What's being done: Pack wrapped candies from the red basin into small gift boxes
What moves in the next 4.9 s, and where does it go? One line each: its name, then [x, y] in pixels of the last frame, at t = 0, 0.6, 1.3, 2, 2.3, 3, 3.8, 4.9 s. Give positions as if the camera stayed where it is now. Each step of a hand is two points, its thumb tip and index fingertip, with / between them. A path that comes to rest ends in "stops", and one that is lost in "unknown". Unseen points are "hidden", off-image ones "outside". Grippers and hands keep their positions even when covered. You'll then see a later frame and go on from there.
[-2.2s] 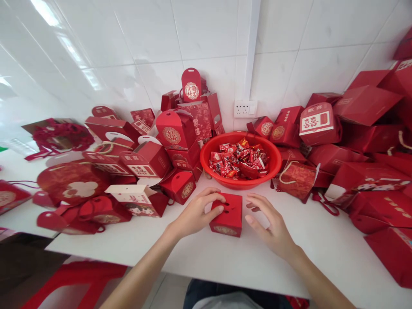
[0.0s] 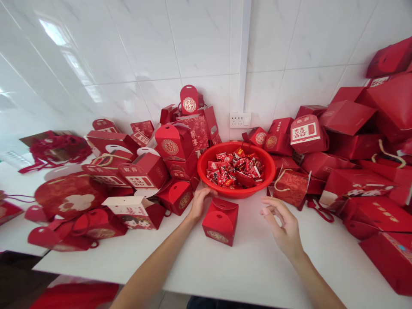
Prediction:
small red gift box with gold emblem: [221, 221] [221, 221] [221, 221] [221, 221] [221, 221] [190, 201] [171, 183] [166, 182]
left hand: [211, 188]/[215, 196] [212, 189]/[216, 198] [211, 191]/[214, 201] [209, 187]/[214, 197] [230, 230]/[221, 196] [191, 210]/[186, 180] [172, 182]/[176, 168] [211, 193]/[214, 194]
right hand: [265, 208]/[262, 202] [267, 202]/[263, 201] [264, 207]/[259, 209] [265, 205]/[260, 208] [261, 207]/[257, 205] [263, 209]/[261, 202] [262, 210]/[258, 210] [260, 210]/[256, 213]

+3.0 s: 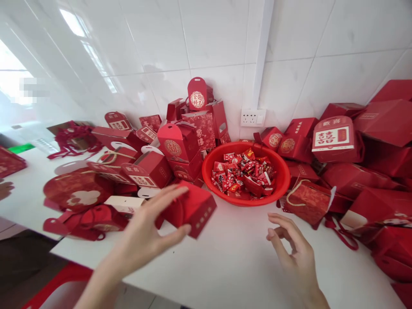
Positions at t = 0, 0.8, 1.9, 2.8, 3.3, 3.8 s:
small red gift box with gold emblem: [191, 209] [173, 185] [169, 183] stops
red gift box with white interior: [384, 122] [384, 122] [384, 122] [384, 122] [384, 122] [398, 121]
left hand: [189, 224]/[187, 188] [172, 189]/[178, 171] [213, 202]/[217, 203] [257, 194]/[257, 201] [255, 195]/[246, 203] [254, 194]/[245, 203]
right hand: [272, 229]/[269, 220] [270, 231]/[265, 229] [268, 229]/[263, 231] [278, 219]/[272, 217] [333, 140]/[335, 132] [346, 116]/[344, 111]

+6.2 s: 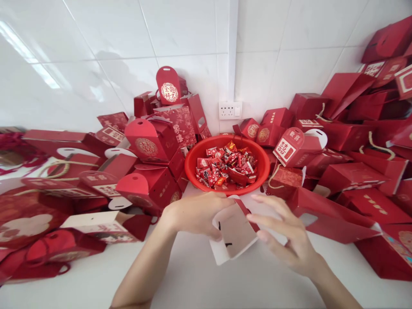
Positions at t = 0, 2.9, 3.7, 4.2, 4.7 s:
red gift box with white interior: [233, 232] [222, 226] stops
left hand: [221, 236]/[240, 212] [241, 158]/[245, 144] [216, 146]/[218, 130] [244, 176]/[241, 164] [235, 175]/[232, 168]

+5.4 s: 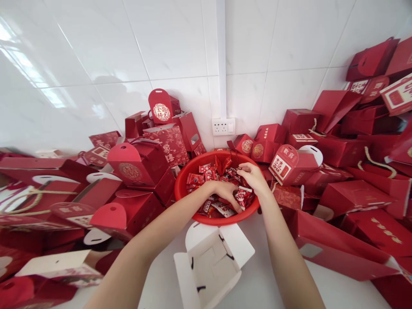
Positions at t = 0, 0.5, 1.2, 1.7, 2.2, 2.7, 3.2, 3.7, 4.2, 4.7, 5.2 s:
handful of red wrapped candies: hidden hidden [235, 172] [232, 172] [239, 167] [237, 172] [236, 172] [240, 171] [243, 168] [243, 169] [247, 167]
left hand: [237, 209]/[233, 199] [237, 208]/[237, 200] [241, 190]/[241, 187] [238, 173]/[235, 165] [235, 160]/[234, 170] [235, 161]/[235, 178] [239, 171]/[238, 174] [237, 168]/[236, 170] [234, 166]/[232, 173] [237, 176]/[220, 179] [232, 189]/[240, 187]
right hand: [236, 171]/[237, 167] [237, 171]/[237, 167] [235, 166]/[236, 168] [232, 168]/[235, 167] [237, 173]/[240, 164] [232, 172]/[232, 168] [229, 176]/[232, 170] [231, 175]/[240, 171] [236, 167]/[238, 164] [239, 167]/[240, 164] [245, 164]/[245, 162]

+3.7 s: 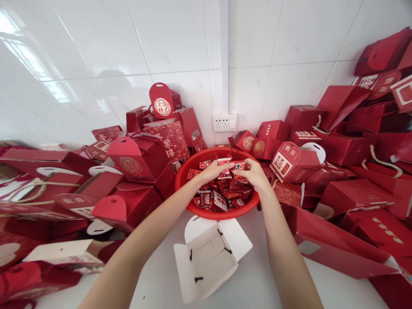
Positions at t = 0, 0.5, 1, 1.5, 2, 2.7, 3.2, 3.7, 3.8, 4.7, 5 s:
handful of red wrapped candies: [239, 167] [243, 164] [243, 165] [248, 164] [249, 164] [246, 164] [244, 165] [242, 164] [242, 164] [250, 162] [250, 163]
left hand: [237, 164]/[236, 166] [234, 163]/[232, 169] [237, 172]/[219, 175] [232, 185]/[239, 184] [239, 184]/[234, 184] [232, 167]/[236, 158] [238, 175]/[238, 167] [239, 172]/[225, 173] [240, 171]/[227, 172] [242, 197]/[245, 191] [234, 197]/[244, 180]
right hand: [231, 171]/[240, 167] [236, 163]/[239, 161] [240, 163]/[240, 160] [245, 160]/[245, 158] [246, 159]/[246, 157] [242, 160]/[243, 158] [240, 157]/[240, 160] [235, 164]/[237, 158] [237, 162]/[239, 159] [248, 156]/[253, 154] [248, 157]/[254, 156]

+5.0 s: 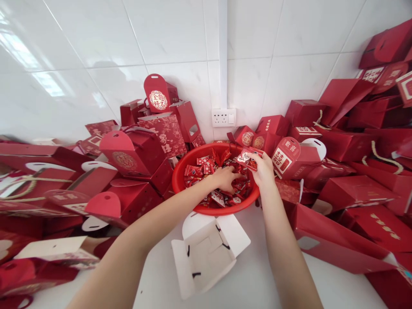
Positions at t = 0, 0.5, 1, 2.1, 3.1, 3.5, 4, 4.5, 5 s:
left hand: [233, 193]/[242, 177] [233, 194]/[242, 186] [237, 189]/[241, 186] [235, 157]/[233, 152] [238, 201]/[251, 190] [240, 198]/[250, 188] [243, 185]/[244, 182] [236, 163]/[236, 161] [234, 158]/[234, 158]

